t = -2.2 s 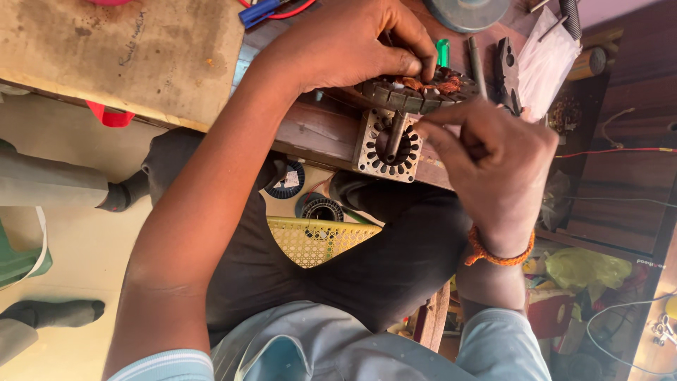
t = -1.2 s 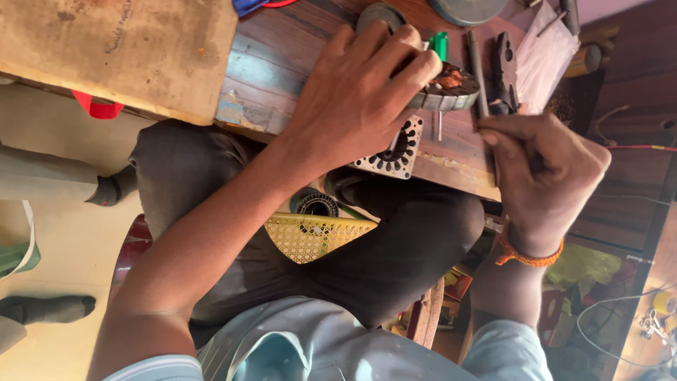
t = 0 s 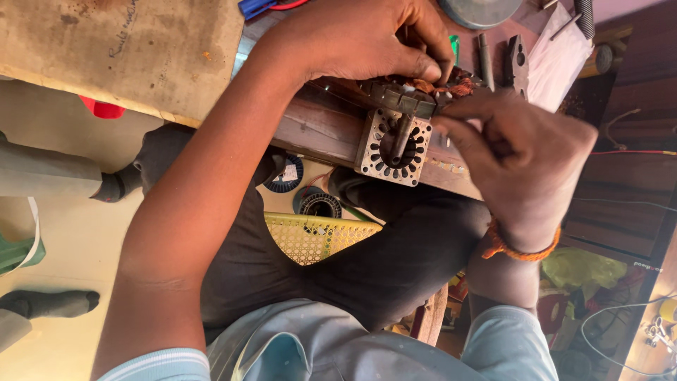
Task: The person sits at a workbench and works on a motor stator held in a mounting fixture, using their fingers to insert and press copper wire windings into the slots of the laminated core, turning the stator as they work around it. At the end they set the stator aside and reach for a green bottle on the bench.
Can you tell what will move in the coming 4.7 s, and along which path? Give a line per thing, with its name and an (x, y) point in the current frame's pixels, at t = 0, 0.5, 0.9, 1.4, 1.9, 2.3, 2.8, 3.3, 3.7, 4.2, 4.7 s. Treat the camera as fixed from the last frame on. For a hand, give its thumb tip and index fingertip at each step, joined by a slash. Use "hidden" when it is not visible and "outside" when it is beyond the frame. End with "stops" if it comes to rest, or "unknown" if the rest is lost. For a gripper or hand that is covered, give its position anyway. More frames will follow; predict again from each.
round motor stator with copper windings and shaft: (419, 93) (428, 94) (449, 98) (449, 97) (442, 93) (419, 95) (423, 96) (450, 99) stops
left hand: (429, 76)/(446, 62) (435, 85)/(442, 66) (424, 118)/(451, 76) (416, 113)/(444, 78) (458, 52)/(454, 24) (433, 68)/(444, 63) (426, 83)/(430, 75) (431, 119)/(459, 64) (419, 121)/(458, 64) (424, 122)/(466, 62) (424, 120)/(464, 61)
right hand: (439, 112)/(457, 105) (401, 148)/(406, 147) (487, 129)/(493, 128) (505, 72)/(502, 76) (482, 27)/(495, 32) (453, 108)/(467, 99) (410, 146)/(409, 141) (462, 138)/(462, 139) (496, 107)/(493, 110) (488, 97)/(499, 101) (497, 102)/(510, 103)

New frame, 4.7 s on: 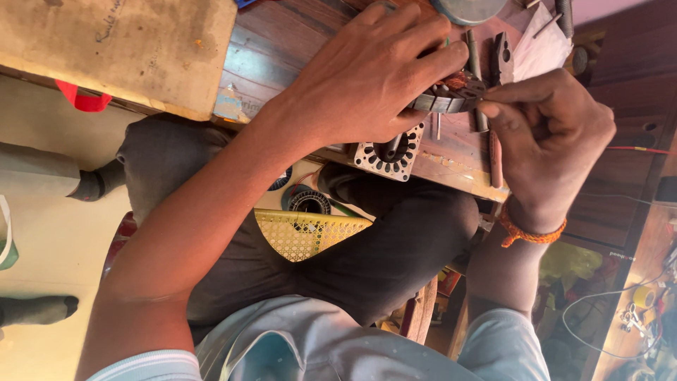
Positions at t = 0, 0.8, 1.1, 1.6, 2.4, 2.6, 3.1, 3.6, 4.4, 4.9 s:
round motor stator with copper windings and shaft: (442, 92) (440, 93) (438, 94) (442, 97) (434, 91) (417, 91) (422, 89) (437, 93) (440, 91) (430, 92)
left hand: (416, 114)/(456, 55) (417, 115)/(451, 57) (426, 130)/(447, 56) (424, 116)/(448, 61) (440, 62)/(435, 41) (431, 66)/(438, 60) (438, 76)/(444, 61) (429, 126)/(429, 78) (420, 111)/(427, 79) (440, 61)/(445, 47)
right hand: (487, 95)/(499, 97) (482, 74)/(488, 72) (475, 65)/(486, 60) (515, 88)/(514, 89) (490, 31)/(502, 35) (467, 86)/(478, 85) (405, 144)/(403, 142) (448, 151)/(450, 145) (478, 46)/(482, 40) (473, 44)/(481, 40)

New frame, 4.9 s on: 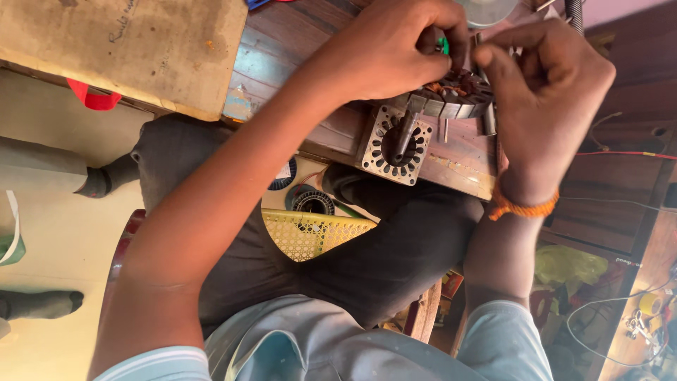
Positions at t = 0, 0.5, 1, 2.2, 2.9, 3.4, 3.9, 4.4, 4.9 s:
round motor stator with copper windings and shaft: (439, 94) (428, 94) (445, 97) (453, 99) (434, 96) (429, 95) (446, 100) stops
left hand: (450, 64)/(455, 50) (433, 78)/(442, 78) (437, 126)/(458, 46) (419, 106)/(455, 71) (441, 66)/(449, 57) (435, 79)/(445, 73) (427, 132)/(449, 65) (414, 115)/(436, 75) (416, 118)/(436, 71)
right hand: (484, 47)/(493, 43) (431, 122)/(446, 120) (438, 148)/(442, 151) (484, 24)/(495, 31) (501, 53)/(506, 48) (421, 136)/(429, 134) (431, 156)/(434, 151) (480, 123)/(488, 123) (501, 70)/(506, 76)

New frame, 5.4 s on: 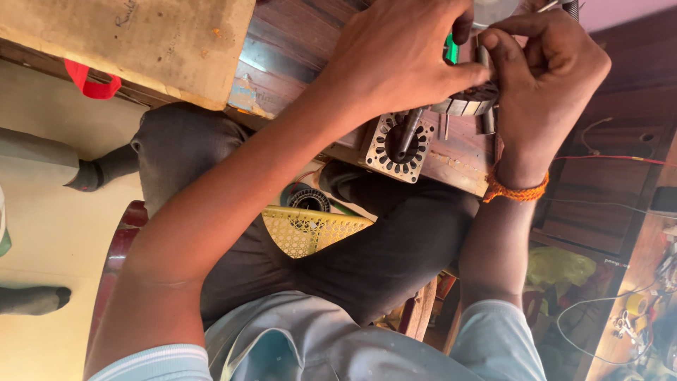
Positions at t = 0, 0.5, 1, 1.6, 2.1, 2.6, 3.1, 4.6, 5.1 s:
round motor stator with copper windings and shaft: (453, 96) (426, 94) (432, 93) (445, 92) (452, 99) (450, 96) (448, 91) (453, 101) (455, 101)
left hand: (480, 69)/(450, 39) (448, 77)/(456, 65) (446, 79)/(449, 69) (450, 123)/(460, 70) (424, 107)/(463, 80) (423, 106)/(457, 85) (464, 101)/(465, 52) (447, 125)/(472, 75) (429, 119)/(463, 75)
right hand: (494, 28)/(500, 31) (455, 111)/(473, 105) (428, 126)/(445, 128) (417, 150)/(417, 148) (486, 129)/(495, 129) (491, 82)/(496, 91) (496, 27)/(509, 45) (440, 146)/(441, 144) (523, 109)/(534, 124)

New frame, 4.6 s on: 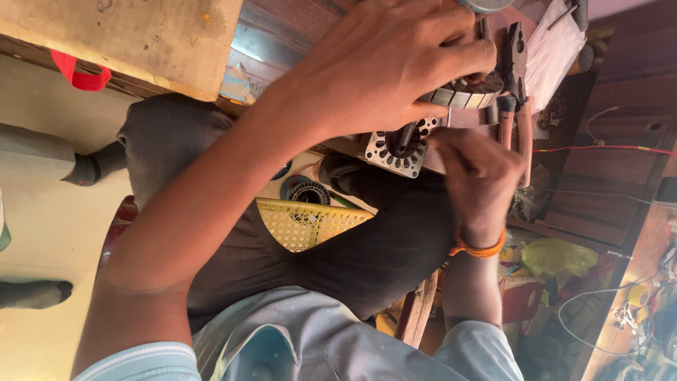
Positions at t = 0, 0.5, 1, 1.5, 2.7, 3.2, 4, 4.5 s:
round motor stator with copper windings and shaft: (455, 90) (457, 90) (459, 89) (458, 88) (458, 85) (462, 91) (463, 91) (440, 92)
left hand: (449, 115)/(475, 62) (430, 109)/(466, 62) (436, 115)/(466, 56) (452, 113)/(474, 48) (464, 101)/(464, 63) (429, 90)/(463, 64) (482, 63)/(460, 23) (444, 72)/(460, 66)
right hand: (442, 137)/(442, 135) (528, 98)/(540, 113) (517, 79)/(537, 97) (542, 38)/(553, 54) (411, 148)/(415, 142) (500, 118)/(505, 118) (505, 12)/(510, 19) (452, 111)/(473, 105)

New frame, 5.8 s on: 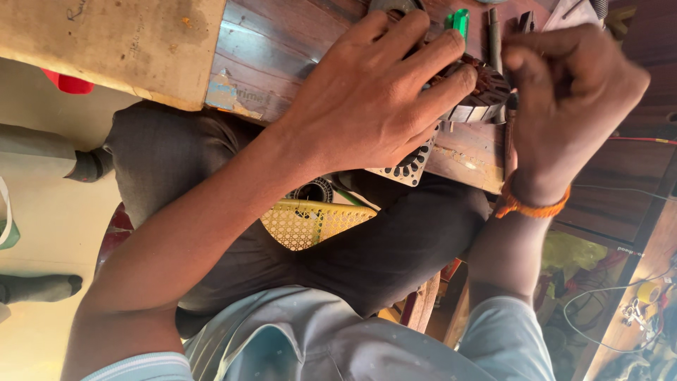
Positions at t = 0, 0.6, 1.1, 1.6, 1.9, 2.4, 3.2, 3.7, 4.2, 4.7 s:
round motor stator with copper windings and shaft: (468, 93) (443, 98) (443, 95) (463, 91) (465, 97) (467, 96) (443, 95) (467, 101) stops
left hand: (441, 116)/(462, 69) (463, 71)/(471, 54) (452, 83)/(459, 70) (441, 97)/(479, 79) (431, 99)/(472, 75) (452, 124)/(467, 67) (446, 79)/(464, 72) (450, 125)/(490, 59) (432, 116)/(471, 68) (431, 95)/(466, 69)
right hand: (520, 46)/(520, 51) (493, 83)/(513, 86) (418, 146)/(432, 142) (484, 142)/(489, 141) (503, 124)/(518, 132) (527, 32)/(529, 31) (439, 126)/(464, 119) (456, 146)/(464, 142) (516, 104)/(531, 109) (534, 99)/(550, 106)

